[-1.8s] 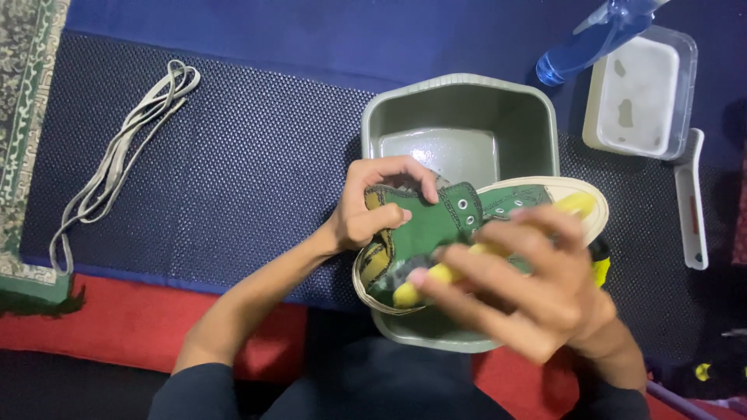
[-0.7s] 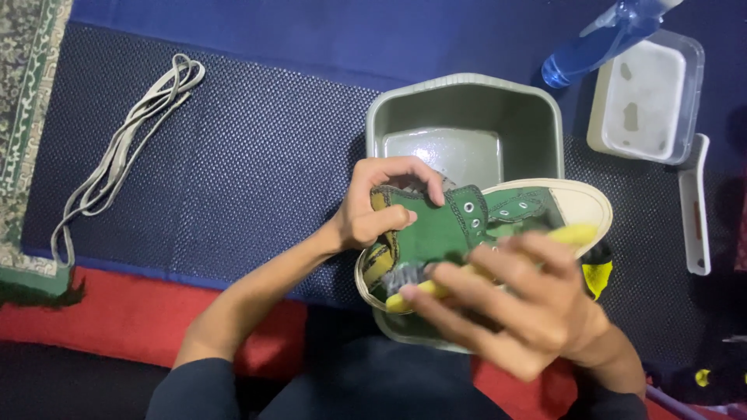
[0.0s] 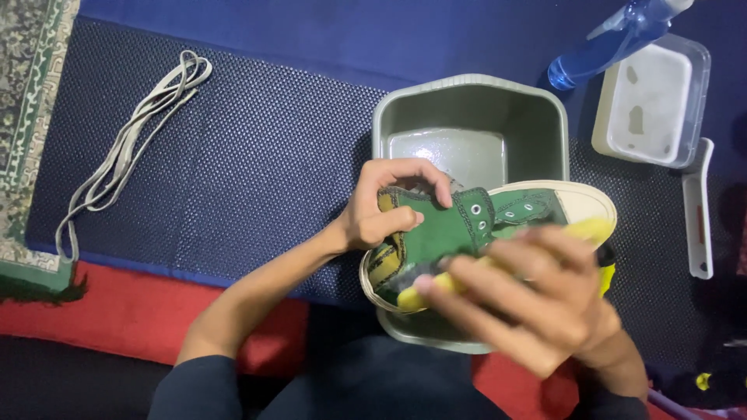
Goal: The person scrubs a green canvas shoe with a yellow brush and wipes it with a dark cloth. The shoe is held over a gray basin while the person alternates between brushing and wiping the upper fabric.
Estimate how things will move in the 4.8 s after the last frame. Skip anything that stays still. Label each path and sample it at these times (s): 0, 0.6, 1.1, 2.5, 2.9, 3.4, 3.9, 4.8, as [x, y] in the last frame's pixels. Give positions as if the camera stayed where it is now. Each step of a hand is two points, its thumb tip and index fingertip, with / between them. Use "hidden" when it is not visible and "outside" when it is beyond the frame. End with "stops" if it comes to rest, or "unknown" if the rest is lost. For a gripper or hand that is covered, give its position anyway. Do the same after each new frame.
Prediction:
yellow brush: [502, 264] [497, 271] [517, 252] [507, 273] [494, 278] [491, 271] [520, 252] [503, 261]
right hand: [432, 295]/[418, 282] [434, 289]/[424, 284] [439, 282]/[428, 273] [433, 289]/[424, 279] [429, 293]/[425, 286] [425, 299]/[417, 288] [449, 275]/[431, 269] [440, 283]/[423, 277]

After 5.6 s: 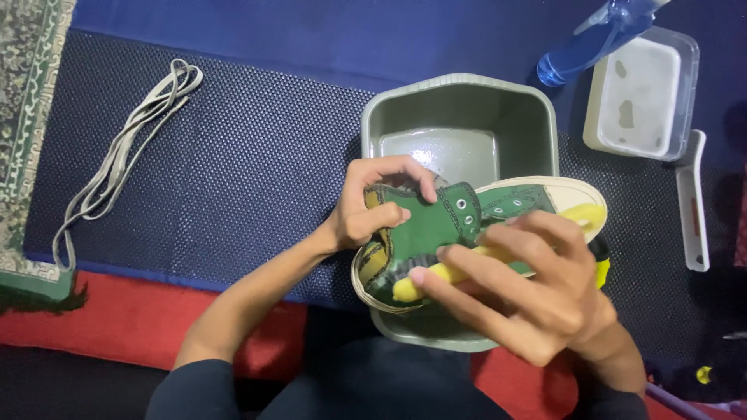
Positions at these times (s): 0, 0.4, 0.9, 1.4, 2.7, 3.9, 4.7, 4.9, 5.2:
yellow brush: [496, 253] [508, 248] [485, 268] [484, 268] [488, 259] [476, 276] [476, 274] [473, 271] [484, 261]

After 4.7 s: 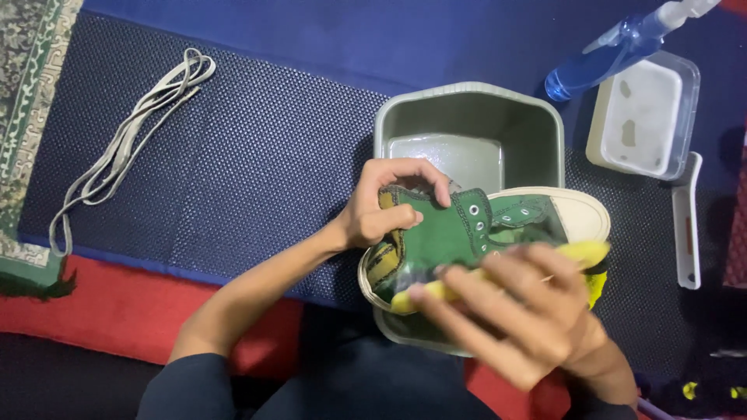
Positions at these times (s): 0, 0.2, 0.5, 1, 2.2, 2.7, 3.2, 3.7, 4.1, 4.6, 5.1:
yellow brush: [497, 276] [495, 274] [505, 265] [504, 267] [485, 273] [683, 238] [638, 261] [632, 273] stops
dark cloth with yellow patches: [596, 283] [596, 283] [596, 283] [596, 283] [596, 283] [596, 283] [596, 283] [694, 344] [384, 322] [418, 258] [431, 281]
left hand: [415, 216]/[442, 203] [414, 217]/[442, 202] [415, 216]/[442, 203] [414, 216]/[441, 203] [415, 215]/[442, 202] [415, 214]/[443, 200] [413, 214]/[440, 201] [410, 209]/[442, 193] [406, 204]/[436, 188] [407, 210]/[439, 196] [409, 213]/[442, 197]
right hand: [430, 284]/[429, 273] [432, 280]/[429, 275] [433, 286]/[423, 279] [447, 270]/[432, 265] [433, 284]/[430, 273] [688, 247]/[686, 225] [605, 261]/[616, 244] [707, 337]/[681, 323] [370, 354]/[348, 330] [427, 277]/[417, 246] [443, 314]/[423, 282]

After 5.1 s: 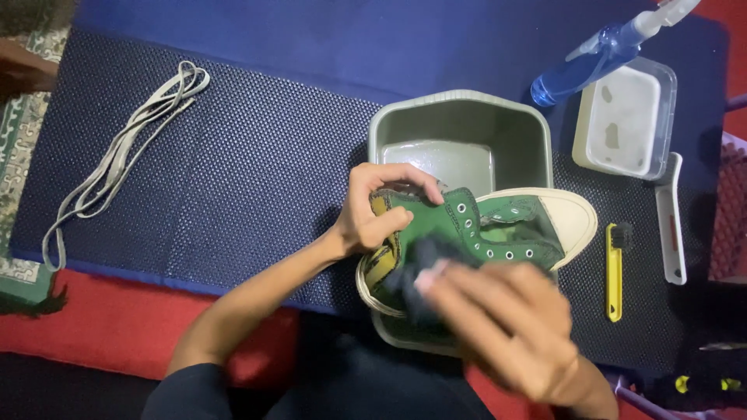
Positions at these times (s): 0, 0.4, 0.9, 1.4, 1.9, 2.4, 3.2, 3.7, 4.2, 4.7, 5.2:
dark cloth with yellow patches: [430, 280] [405, 301] [422, 284] [409, 318] [411, 292] [440, 292] [419, 278] [407, 331] [438, 307] [403, 335] [427, 298]
right hand: [442, 313]/[422, 282] [391, 331]/[380, 310] [435, 315]/[415, 289] [418, 338]/[393, 312] [430, 314]/[417, 282] [458, 284]/[436, 266] [437, 304]/[420, 281] [434, 351]/[403, 329] [454, 312]/[429, 291] [433, 348]/[398, 327] [442, 304]/[408, 292]

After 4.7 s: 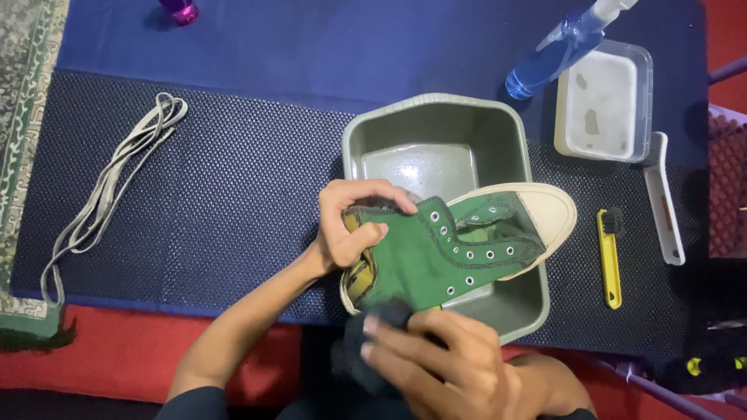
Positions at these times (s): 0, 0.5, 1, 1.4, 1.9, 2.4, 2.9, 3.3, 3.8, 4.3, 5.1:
green canvas shoe: [449, 247] [450, 246] [451, 247] [449, 246] [446, 246] [448, 246] [450, 247] [449, 246] [450, 245] [448, 246] [438, 237]
yellow brush: [609, 258] [609, 258] [609, 258] [609, 258] [609, 258] [606, 250] [641, 173] [634, 121] [638, 119] [683, 114] [443, 259]
dark cloth with yellow patches: [369, 348] [389, 309] [367, 363] [375, 362] [612, 300] [569, 270] stops
right hand: [409, 357]/[376, 338] [417, 311]/[384, 301] [402, 362]/[372, 342] [429, 376]/[386, 364] [675, 291]/[683, 281] [602, 243]/[623, 234] [653, 180]/[662, 170] [632, 125]/[638, 116] [627, 124]/[638, 113] [675, 118]/[684, 97] [405, 283]/[401, 288]

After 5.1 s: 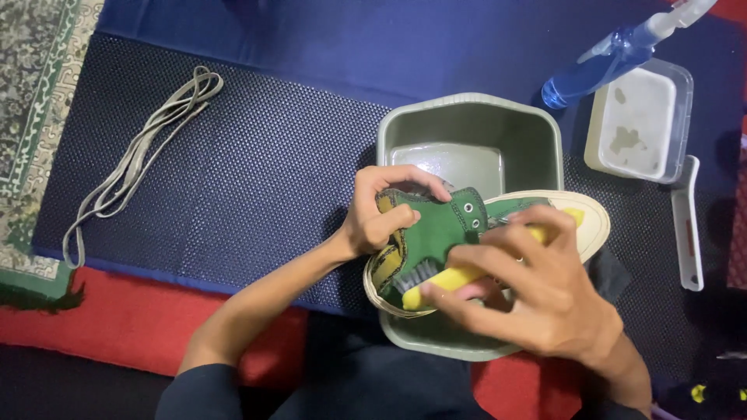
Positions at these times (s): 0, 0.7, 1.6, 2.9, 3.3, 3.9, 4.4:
yellow brush: [490, 260] [510, 258] [491, 263] [522, 259] [515, 264] [503, 271] [477, 282]
right hand: [441, 281]/[438, 285] [415, 283]/[447, 295] [423, 285]/[432, 289] [430, 287]/[456, 292] [428, 287]/[442, 296] [428, 289]/[429, 294] [425, 296]/[422, 302]

